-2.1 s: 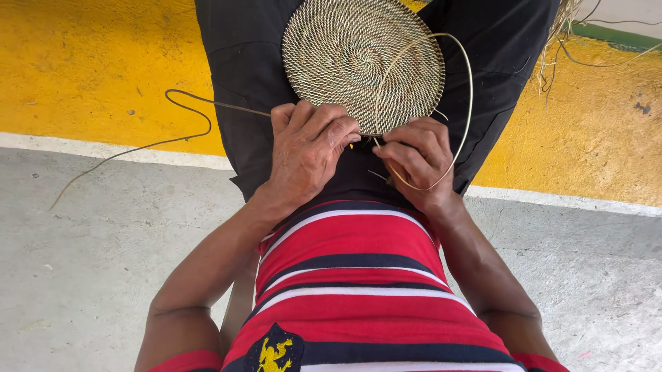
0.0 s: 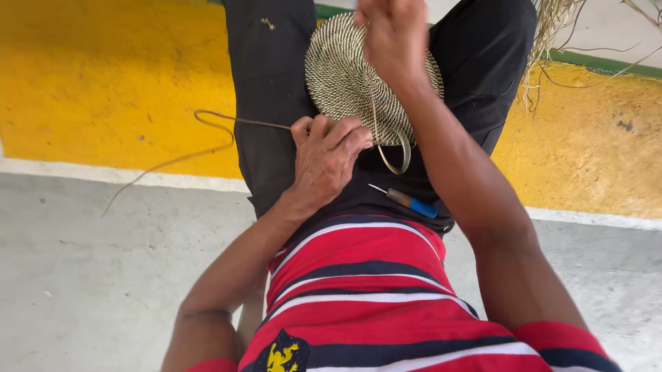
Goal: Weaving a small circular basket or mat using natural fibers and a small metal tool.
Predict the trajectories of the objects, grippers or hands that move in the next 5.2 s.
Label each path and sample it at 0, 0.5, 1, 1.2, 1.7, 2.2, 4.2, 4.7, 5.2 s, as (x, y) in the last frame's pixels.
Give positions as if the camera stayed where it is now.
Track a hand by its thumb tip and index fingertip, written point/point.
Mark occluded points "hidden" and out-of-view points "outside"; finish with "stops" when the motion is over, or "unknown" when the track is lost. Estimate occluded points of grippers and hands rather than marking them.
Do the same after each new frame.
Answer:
round woven fiber mat: (362, 81) (371, 75) (370, 67) (371, 68) (369, 68) (358, 77) stops
pale weaving fiber strand: (398, 165) (425, 139) (460, 105) (481, 84) (473, 135) (495, 112) (460, 36) (438, 92) (443, 91)
dark brown core strand: (228, 143) (220, 131) (219, 124) (217, 135) (214, 132) (194, 141) (211, 145) (214, 125) (214, 133)
left hand: (366, 143)/(370, 134) (359, 148)/(365, 141) (351, 143)/(373, 128) (350, 143)/(374, 128) (355, 139)/(375, 128) (358, 141)/(380, 125) (359, 146)/(358, 135) stops

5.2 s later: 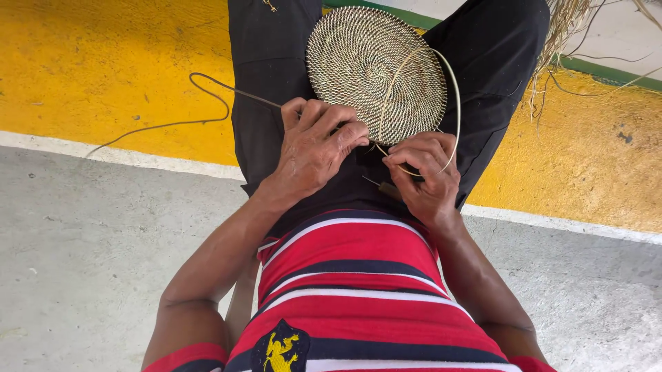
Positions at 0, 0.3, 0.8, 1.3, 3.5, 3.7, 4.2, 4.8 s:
round woven fiber mat: (376, 75) (377, 73) (376, 68) (377, 72) (374, 92) stops
pale weaving fiber strand: (455, 93) (424, 152) (407, 240) (387, 87) (560, 154) (417, 61) (486, 40) (464, 63)
dark brown core strand: (223, 118) (226, 111) (222, 109) (215, 113) (200, 145) (199, 132) (213, 146) (228, 149)
left hand: (368, 143)/(369, 130) (367, 143)/(366, 131) (367, 149)/(367, 135) (363, 145)/(369, 136) (382, 144)/(389, 136) (388, 141)/(396, 134) (386, 141)/(384, 123) (385, 146)/(383, 131)
right hand: (385, 158)/(392, 158) (381, 157)/(381, 146) (383, 142)/(376, 134) (475, 8)/(462, 1) outside (542, 163)/(571, 161) (402, 156)/(415, 153) (386, 152)/(400, 151)

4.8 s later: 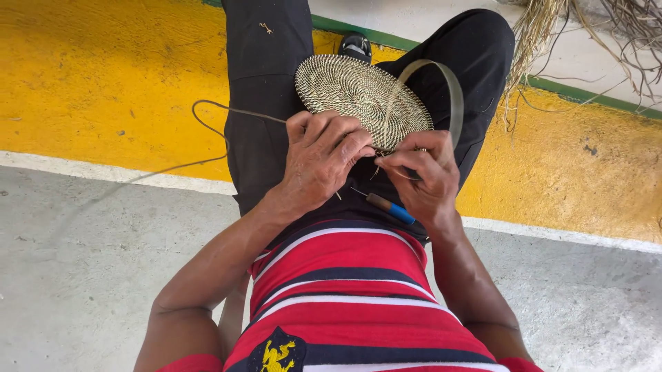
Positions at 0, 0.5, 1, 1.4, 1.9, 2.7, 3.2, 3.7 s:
pale weaving fiber strand: (447, 74) (359, 242) (379, 158) (402, 174) (416, 187) (440, 208) (425, 210) (395, 233)
dark brown core strand: (222, 156) (224, 137) (226, 146) (224, 143) (233, 141) (224, 135) (227, 146) (230, 162)
left hand: (374, 152)/(373, 138) (361, 172)/(361, 158) (367, 171)/(366, 161) (376, 157)/(377, 150) (374, 160)/(380, 148) (352, 165)/(373, 154) (357, 166)/(376, 156) (361, 157)/(381, 149)
right hand: (376, 158)/(389, 157) (371, 159)/(365, 153) (446, 40)/(445, 37) (395, 111)/(386, 119) unknown

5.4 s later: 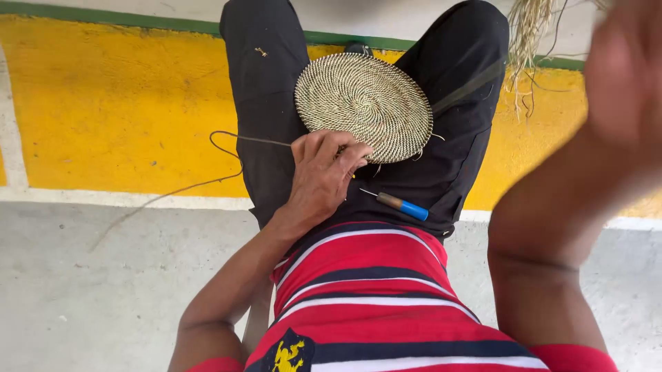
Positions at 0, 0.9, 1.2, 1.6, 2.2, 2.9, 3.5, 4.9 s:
round woven fiber mat: (363, 107) (365, 104) (362, 101) (364, 102) (365, 104) (360, 103) (390, 121) (380, 91)
pale weaving fiber strand: (465, 91) (447, 197) (429, 203) (402, 224) (392, 189) (399, 61) (385, 63) (390, 58)
dark brown core strand: (238, 173) (237, 167) (233, 166) (235, 167) (237, 168) (226, 190) (227, 165) (233, 149)
left hand: (364, 163)/(370, 149) (357, 165)/(373, 152) (359, 166)/(373, 152) (360, 165)/(374, 155) (365, 163)/(380, 153) (367, 139)/(369, 126) (385, 124)/(387, 123) (392, 126)/(407, 123)
right hand: outside/(657, 106) (379, 181)/(386, 173) (369, 170)/(374, 164) (381, 180)/(376, 167) (469, 21)/(475, 20) (417, 140)/(415, 124) (409, 140)/(407, 124) outside/(426, 10)

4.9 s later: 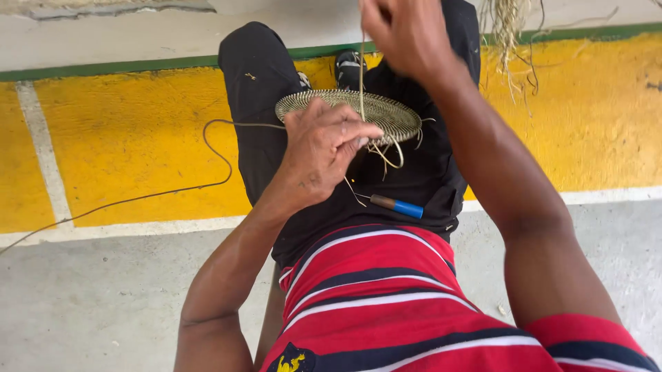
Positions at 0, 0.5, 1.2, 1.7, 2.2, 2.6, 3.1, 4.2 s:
round woven fiber mat: (350, 114) (350, 110) (368, 116) (305, 71) (309, 86) (320, 118) (328, 123) (311, 141)
pale weaving fiber strand: (362, 83) (370, 114) (360, 28) (351, 30) (307, 192) (279, 209) (284, 219) (315, 267)
dark brown core strand: (223, 182) (243, 179) (171, 156) outside (214, 3) outside outside outside
left hand: (366, 143)/(379, 139) (367, 140)/(383, 135) (343, 97)/(354, 82) (305, 114)/(291, 76) (263, 111)/(267, 92) (263, 125)/(270, 113) (276, 128)/(284, 114) (284, 52)/(284, 23)
right hand: (368, 23)/(387, 37) (355, 29)/(353, 44) (397, 135)/(382, 104) (332, 128)/(324, 109) (366, 86)/(355, 78) outside outside (353, 0)/outside

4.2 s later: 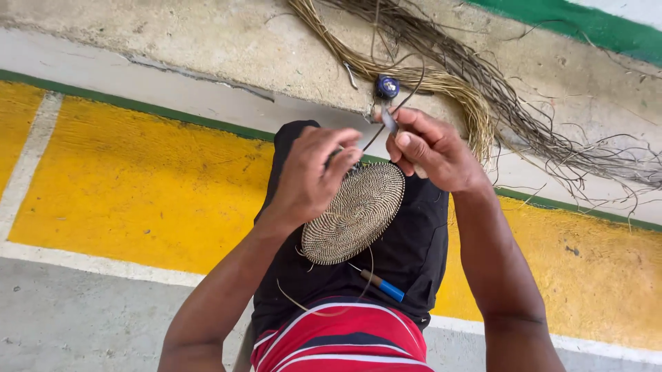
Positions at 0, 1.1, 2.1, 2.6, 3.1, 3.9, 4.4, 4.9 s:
round woven fiber mat: (354, 212) (358, 213) (371, 211) (368, 223) (360, 224) (391, 192) (392, 195) (381, 196)
pale weaving fiber strand: (336, 312) (362, 313) (394, 305) (397, 307) (393, 306) (407, 312) (408, 317) (400, 318)
dark brown core strand: (412, 93) (409, 99) (445, 106) (436, 103) (428, 101) (458, 107) (458, 108) hidden
wooden-handled knife: (398, 131) (390, 139) (417, 173) (398, 168) (391, 172) (417, 196) (423, 194) (540, 123)
left hand: (356, 153)/(355, 137) (367, 164)/(370, 159) (389, 189)/(388, 184) (374, 191)/(378, 189) (366, 192)/(371, 190) (404, 209)/(405, 196) (408, 213)/(407, 198) (385, 219)/(386, 208)
right hand: (401, 137)/(382, 118) (386, 146)/(388, 124) (420, 175)/(406, 165) (400, 170)/(399, 152) (392, 177)/(389, 154) (419, 200)/(420, 182) (426, 197)/(429, 178) (527, 117)/(523, 116)

